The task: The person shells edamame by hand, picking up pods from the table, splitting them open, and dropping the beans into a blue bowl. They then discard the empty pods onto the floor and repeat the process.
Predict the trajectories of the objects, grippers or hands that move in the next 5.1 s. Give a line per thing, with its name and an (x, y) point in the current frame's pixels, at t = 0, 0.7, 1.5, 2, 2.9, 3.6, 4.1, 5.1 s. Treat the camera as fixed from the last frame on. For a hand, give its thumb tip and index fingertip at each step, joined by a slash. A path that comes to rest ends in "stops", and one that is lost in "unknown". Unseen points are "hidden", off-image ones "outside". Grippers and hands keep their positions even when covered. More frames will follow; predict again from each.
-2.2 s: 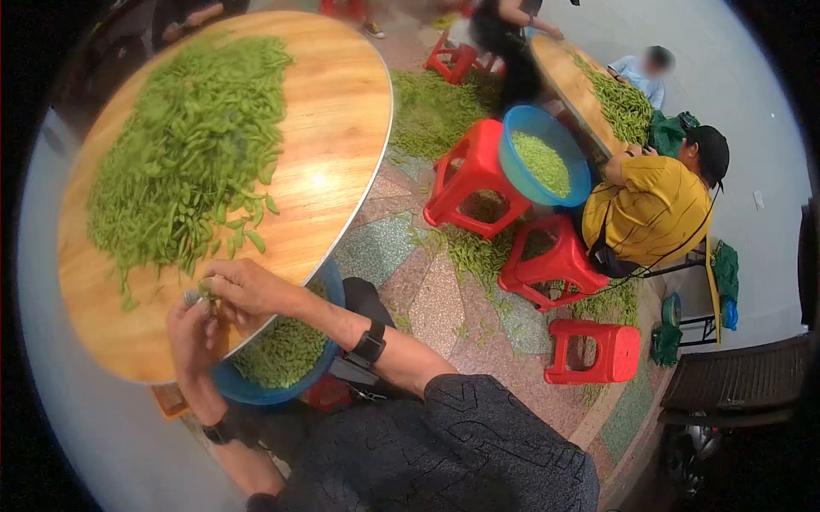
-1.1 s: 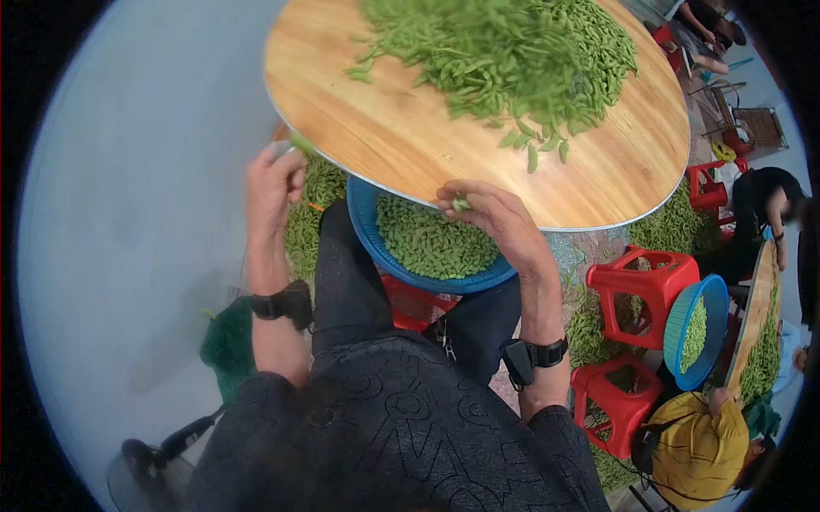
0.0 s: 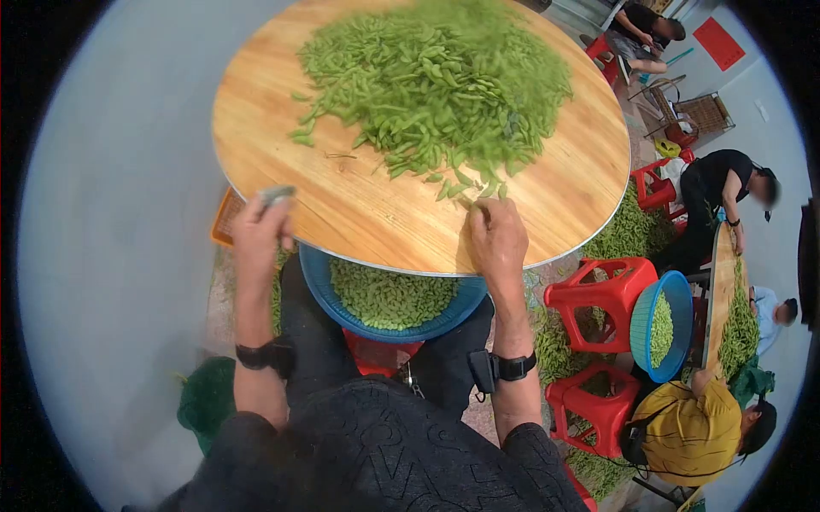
green edamame pod: (475, 205) (447, 216) (441, 229) (439, 234) (433, 230) (416, 209) stops
left hand: (285, 201)/(292, 193) (440, 225)/(437, 235) (437, 242)/(426, 239) (435, 235)/(431, 242) (426, 233)/(428, 236) (407, 216)/(408, 223) (410, 218)/(409, 228) (409, 227)/(408, 229)
right hand: (478, 211)/(484, 205) (456, 230)/(455, 216) (450, 229)/(448, 244) (448, 231)/(439, 237) (442, 229)/(437, 216) (433, 231)/(422, 224) (427, 228)/(428, 211) (423, 225)/(411, 222)

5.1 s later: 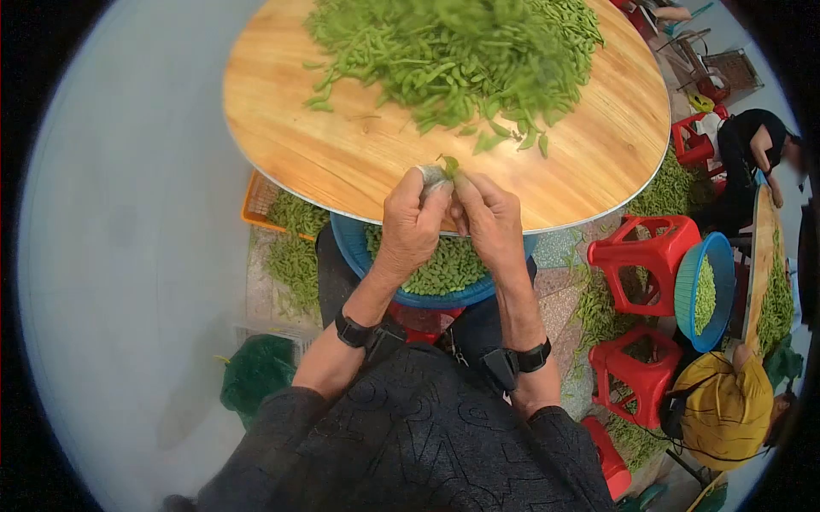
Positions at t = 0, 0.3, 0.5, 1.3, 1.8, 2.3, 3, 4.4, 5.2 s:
green edamame pod: (450, 168) (445, 172) (444, 176) (438, 181) (347, 172) hidden hidden hidden hidden
green edamame pod: hidden hidden hidden hidden hidden hidden (472, 135) (454, 163) (452, 170)
left hand: (445, 184)/(443, 187) (440, 190)/(437, 193) (437, 192)/(438, 190) (429, 200)/(420, 200) (341, 185)/(347, 181) (258, 215)/(257, 215) (364, 171)/(375, 168) (444, 171)/(446, 181) (447, 181)/(435, 182)
right hand: (459, 181)/(446, 179) (456, 179)/(442, 188) (455, 174)/(442, 186) (446, 180)/(439, 189) (444, 196)/(426, 186) (463, 205)/(451, 189) (475, 145)/(471, 142) (462, 182)/(461, 155) (462, 165)/(452, 175)

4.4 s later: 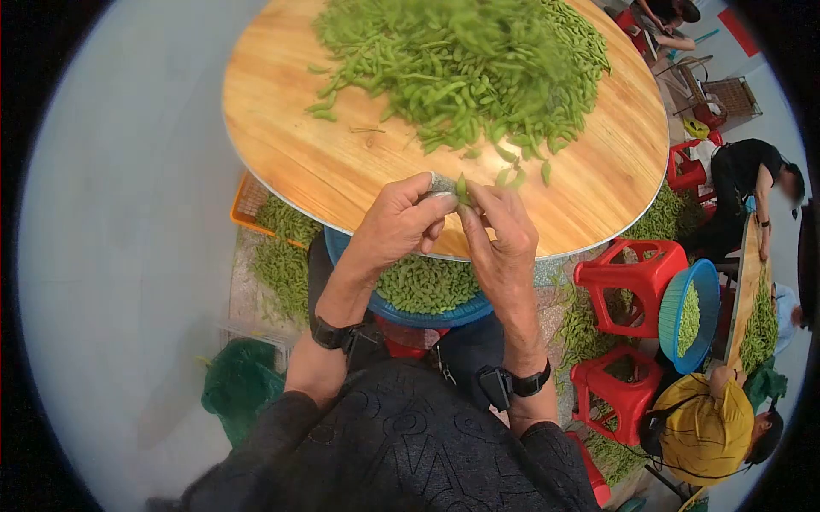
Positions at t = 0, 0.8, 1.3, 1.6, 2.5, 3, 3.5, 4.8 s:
green edamame pod: (461, 191) (457, 196) (457, 207) (456, 204) (458, 189) (453, 193) (449, 197) (437, 207)
left hand: (451, 198)/(452, 208) (452, 208)/(440, 207) (448, 204)/(447, 210) (443, 198)/(444, 203) (449, 197)/(448, 205) (437, 196)/(440, 201) (436, 201)/(435, 210) (435, 187)/(434, 187)
right hand: (468, 210)/(470, 184) (468, 192)/(457, 200) (466, 198)/(456, 204) (466, 199)/(454, 201) (466, 197)/(451, 196) (469, 193)/(451, 194) (461, 191)/(446, 200) (441, 197)/(437, 207)

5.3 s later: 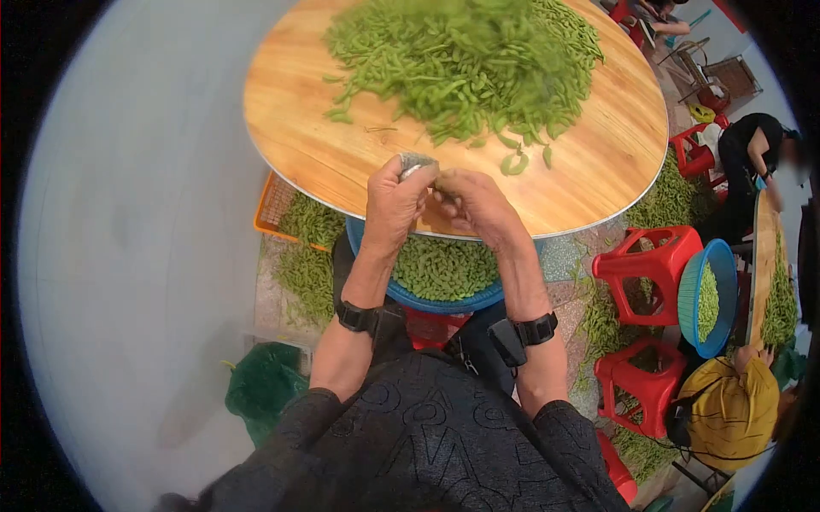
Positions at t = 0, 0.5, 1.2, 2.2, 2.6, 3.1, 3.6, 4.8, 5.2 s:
green edamame pod: (442, 191) (313, 194) hidden hidden hidden hidden hidden hidden hidden
green edamame pod: (520, 165) (520, 165) (520, 166) (501, 179) (500, 179) (504, 185) (503, 186) (493, 201) (487, 203)
left hand: (433, 168)/(432, 168) (305, 192)/(307, 184) (278, 208)/(281, 202) (489, 187)/(491, 191) (492, 189)/(494, 193) (496, 191)/(496, 196) (499, 196)/(501, 198) (485, 211)/(480, 213) (479, 207)/(482, 210)
right hand: (442, 181)/(440, 191) (454, 209)/(431, 198) (523, 174)/(522, 163) (507, 192)/(506, 176) (507, 197)/(510, 175) (511, 202)/(516, 180) (513, 207)/(516, 182) (501, 207)/(493, 210) (502, 201)/(484, 206)

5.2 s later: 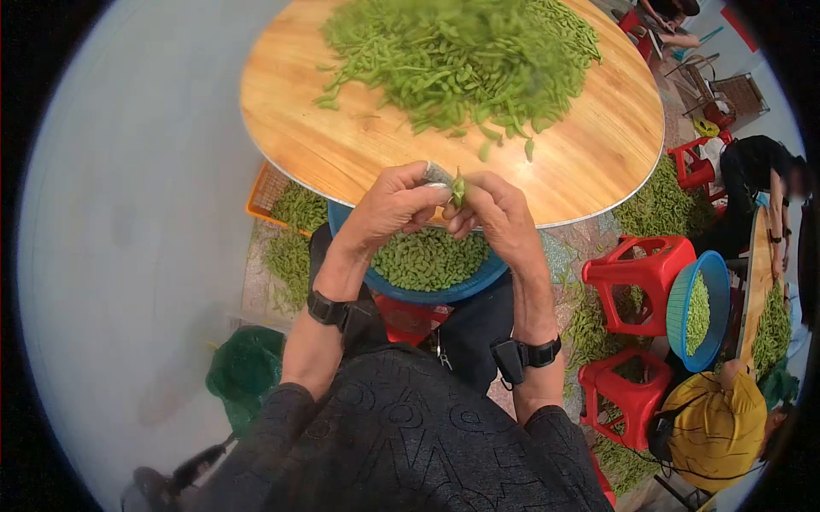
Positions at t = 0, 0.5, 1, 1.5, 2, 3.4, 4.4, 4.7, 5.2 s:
green edamame pod: (457, 189) (446, 174) (443, 175) (434, 179) (433, 189) (273, 208) hidden hidden hidden
green edamame pod: (484, 150) (484, 150) (484, 150) (484, 150) (484, 150) (484, 150) (472, 163) (451, 175) (440, 174)
left hand: (445, 191)/(449, 195) (440, 180)/(439, 186) (442, 183)/(441, 189) (440, 188)/(441, 194) (433, 198)/(434, 201) (270, 214)/(273, 214) (396, 176)/(404, 178) (435, 179)/(441, 183) (432, 182)/(437, 186)
right hand: (470, 187)/(453, 191) (454, 193)/(450, 185) (454, 188)/(444, 183) (450, 182)/(436, 179) (442, 185)/(432, 183) (439, 238)/(428, 219) (476, 168)/(476, 169) (460, 177)/(453, 171) (451, 185)/(449, 178)

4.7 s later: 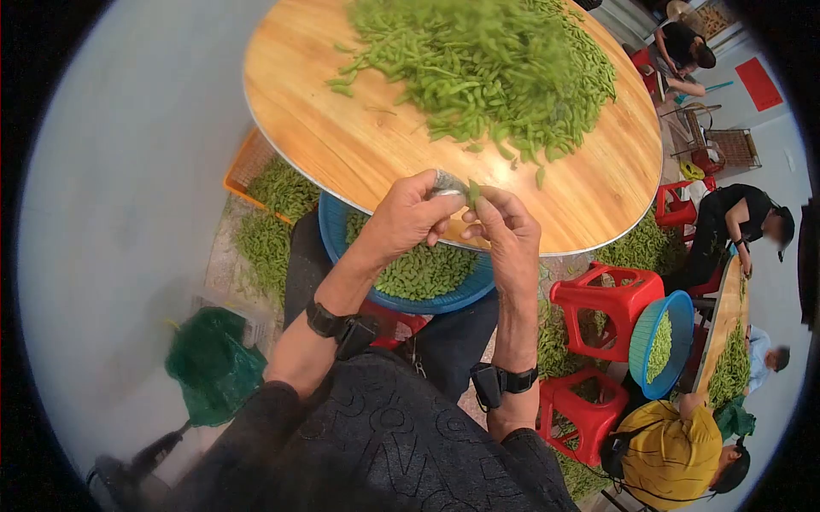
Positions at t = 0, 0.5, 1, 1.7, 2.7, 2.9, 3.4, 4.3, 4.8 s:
green edamame pod: (473, 195) (464, 192) (469, 203) (469, 203) (410, 226) (298, 201) hidden hidden hidden
green edamame pod: (505, 151) (505, 151) (505, 151) (505, 151) (505, 151) (505, 151) (507, 153) (467, 182) (472, 188)
left hand: (460, 198)/(463, 202) (457, 201)/(460, 205) (462, 211)/(463, 211) (466, 214)/(462, 218) (399, 235)/(401, 233) (291, 210)/(297, 206) (259, 200)/(262, 200) (463, 196)/(463, 204) (470, 200)/(468, 210)
right hand: (482, 199)/(474, 191) (475, 208)/(471, 198) (479, 221)/(477, 206) (480, 217)/(470, 203) (457, 238)/(443, 230) (458, 262)/(447, 244) (518, 166)/(521, 154) (477, 204)/(483, 186) (483, 212)/(492, 190)

